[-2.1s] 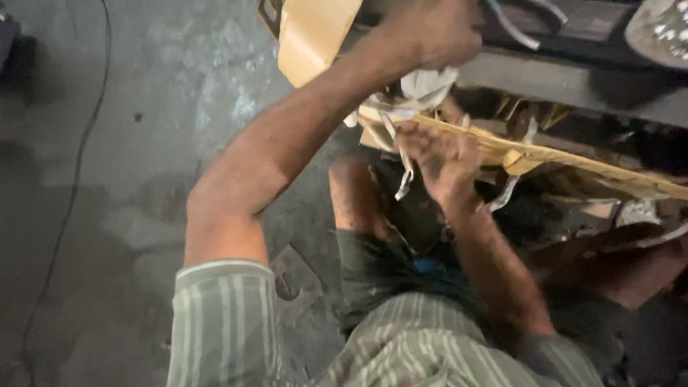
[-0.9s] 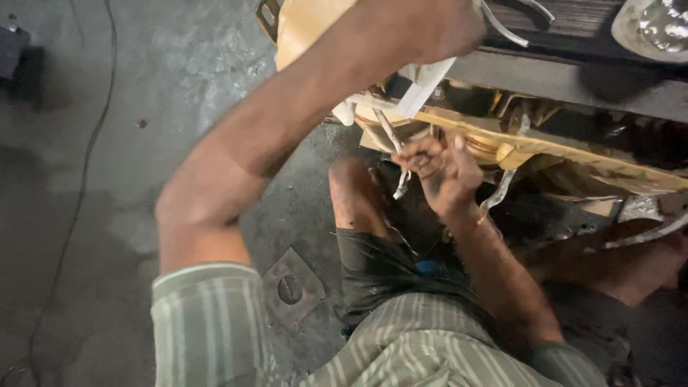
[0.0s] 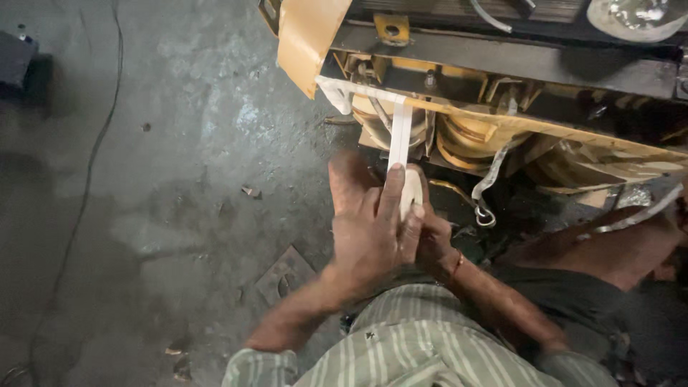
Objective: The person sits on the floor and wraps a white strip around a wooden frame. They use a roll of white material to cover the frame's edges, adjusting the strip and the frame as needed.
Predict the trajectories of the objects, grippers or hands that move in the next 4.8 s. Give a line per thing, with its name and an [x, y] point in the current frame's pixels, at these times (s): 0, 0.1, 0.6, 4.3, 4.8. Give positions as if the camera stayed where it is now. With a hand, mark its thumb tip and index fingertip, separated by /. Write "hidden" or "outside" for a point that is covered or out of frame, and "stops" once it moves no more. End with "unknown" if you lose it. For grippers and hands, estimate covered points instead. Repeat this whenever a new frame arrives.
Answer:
roll of white tape: [410, 193] [399, 199] [428, 86] [475, 144] [498, 225]
left hand: [426, 215]/[398, 161] [401, 202]/[398, 151] [461, 52]/[456, 56] [460, 151]/[479, 147] [428, 175]/[453, 178]
right hand: [419, 201]/[400, 170] [420, 200]/[387, 167] [455, 114]/[449, 94] unknown

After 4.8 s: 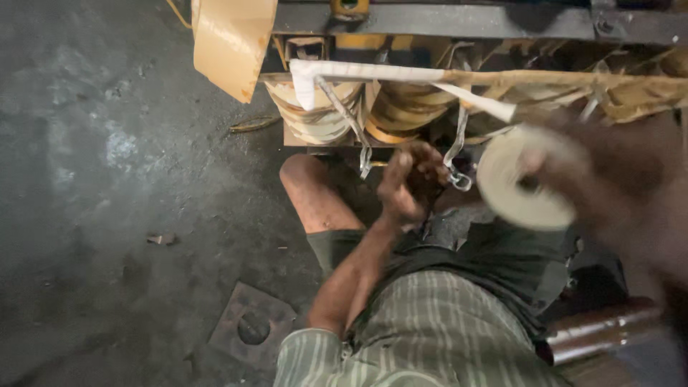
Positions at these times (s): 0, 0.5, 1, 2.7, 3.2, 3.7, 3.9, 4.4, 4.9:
roll of white tape: [529, 178] [467, 150] [432, 133] [476, 196] [449, 147] [432, 114] [449, 157] [568, 89] [448, 66]
left hand: [405, 154]/[428, 151] [416, 60]/[438, 48] [436, 151]/[438, 136] [430, 195]/[446, 175] [413, 86]/[429, 74] [427, 116]/[432, 97] [443, 172]/[439, 143] [418, 132]/[423, 111] [402, 66]/[414, 61]

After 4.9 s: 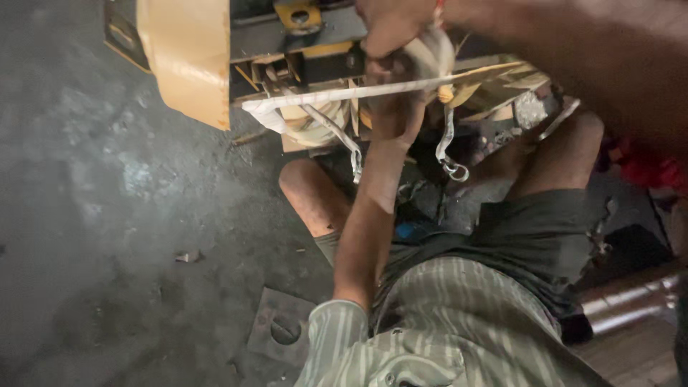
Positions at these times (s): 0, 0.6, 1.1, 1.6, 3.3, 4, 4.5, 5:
roll of white tape: [428, 54] [438, 145] [565, 38] [424, 66] [410, 94] [534, 165] [531, 21] [522, 51]
left hand: [380, 61]/[393, 52] [440, 168]/[431, 135] [409, 127]/[416, 111] [418, 73]/[388, 42] [413, 107]/[393, 62] [472, 200]/[422, 161] [505, 37]/outside [495, 51]/[479, 51]
right hand: [356, 29]/[358, 13] [442, 169]/[457, 112] [514, 34]/outside [366, 28]/[379, 13] [432, 26]/[461, 12] [532, 140]/[524, 107] [497, 45]/[502, 30] [566, 102]/[561, 76]

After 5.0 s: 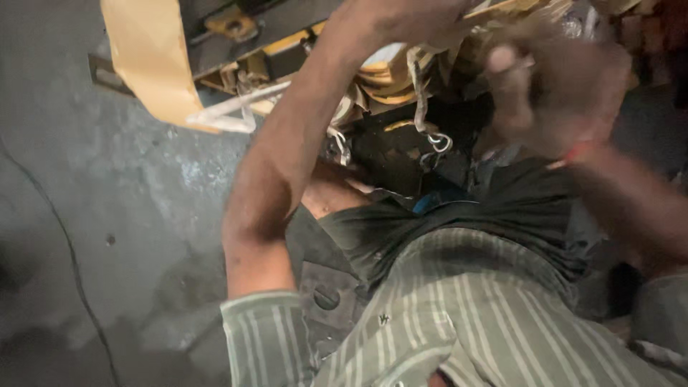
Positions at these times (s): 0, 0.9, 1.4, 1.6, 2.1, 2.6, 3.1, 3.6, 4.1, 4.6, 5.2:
roll of white tape: [467, 7] [472, 55] [436, 100] [426, 89] [410, 7] outside [361, 53] [375, 107] [387, 152] [390, 160] [462, 130]
left hand: [468, 2]/[455, 5] [391, 63]/outside [379, 88]/outside [364, 98]/outside [397, 44]/outside [374, 9]/outside [348, 78]/[340, 54] [381, 115]/[346, 83] [354, 148]/[341, 141] [377, 86]/[370, 85] [386, 66]/outside
right hand: [499, 63]/[500, 30] [481, 51]/[456, 49] [459, 84]/[429, 97] [454, 78]/[421, 91] [473, 69]/[431, 49] [391, 24]/outside [363, 45]/[342, 20] [419, 94]/[423, 50] [388, 136]/[390, 86] [391, 138]/[388, 91] [460, 96]/[431, 89]

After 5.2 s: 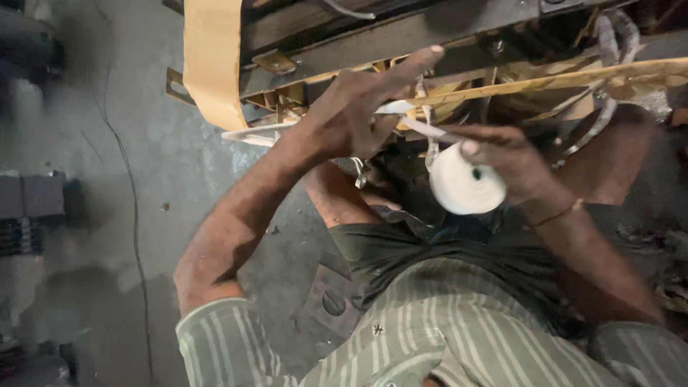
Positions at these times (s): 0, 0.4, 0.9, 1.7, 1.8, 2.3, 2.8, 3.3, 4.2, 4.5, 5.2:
roll of white tape: [469, 178] [457, 102] [458, 72] [385, 163] [406, 184] [478, 133] [452, 85] [387, 126] [421, 161] [442, 122] [434, 92]
left hand: [393, 116]/[431, 65] [399, 118]/[409, 78] [396, 61]/[422, 64] [396, 169]/[394, 149] [416, 187]/[411, 167] [384, 137]/[398, 131] [449, 71]/[435, 53] [403, 137]/[400, 123] [425, 181]/[413, 161] [374, 118]/[372, 94] [417, 100]/[409, 57]
right hand: [469, 148]/[448, 134] [460, 59]/[444, 69] [446, 59]/[448, 37] [440, 131]/[438, 109] [417, 167]/[427, 116] [479, 113]/[472, 106] [444, 46]/[447, 48] [460, 109]/[453, 111] [422, 144]/[416, 129] [431, 106]/[433, 102] [438, 107]/[458, 75]

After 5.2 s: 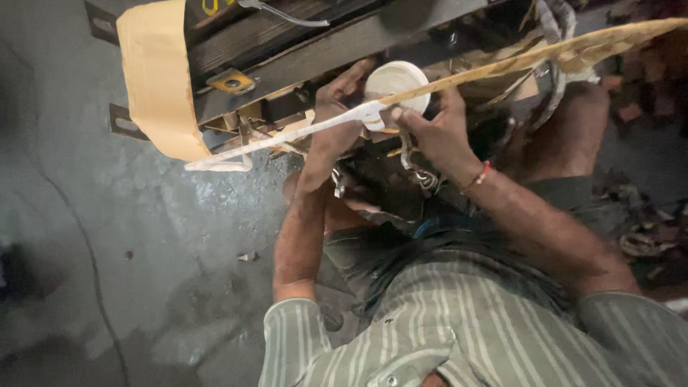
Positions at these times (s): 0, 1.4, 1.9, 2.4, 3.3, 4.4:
roll of white tape: [397, 91] hidden [384, 141] [396, 101] [354, 92] hidden
left hand: [382, 101]/[366, 61] [344, 162]/[329, 147] [397, 146]/[385, 141] [411, 133]/[415, 126] [361, 103]/[332, 64] [367, 170]/[358, 163]
right hand: [404, 105]/[417, 72] [387, 150]/[396, 122] [406, 149]/[402, 137] [416, 99]/[413, 98] [370, 94]/[370, 69] [410, 150]/[396, 129]

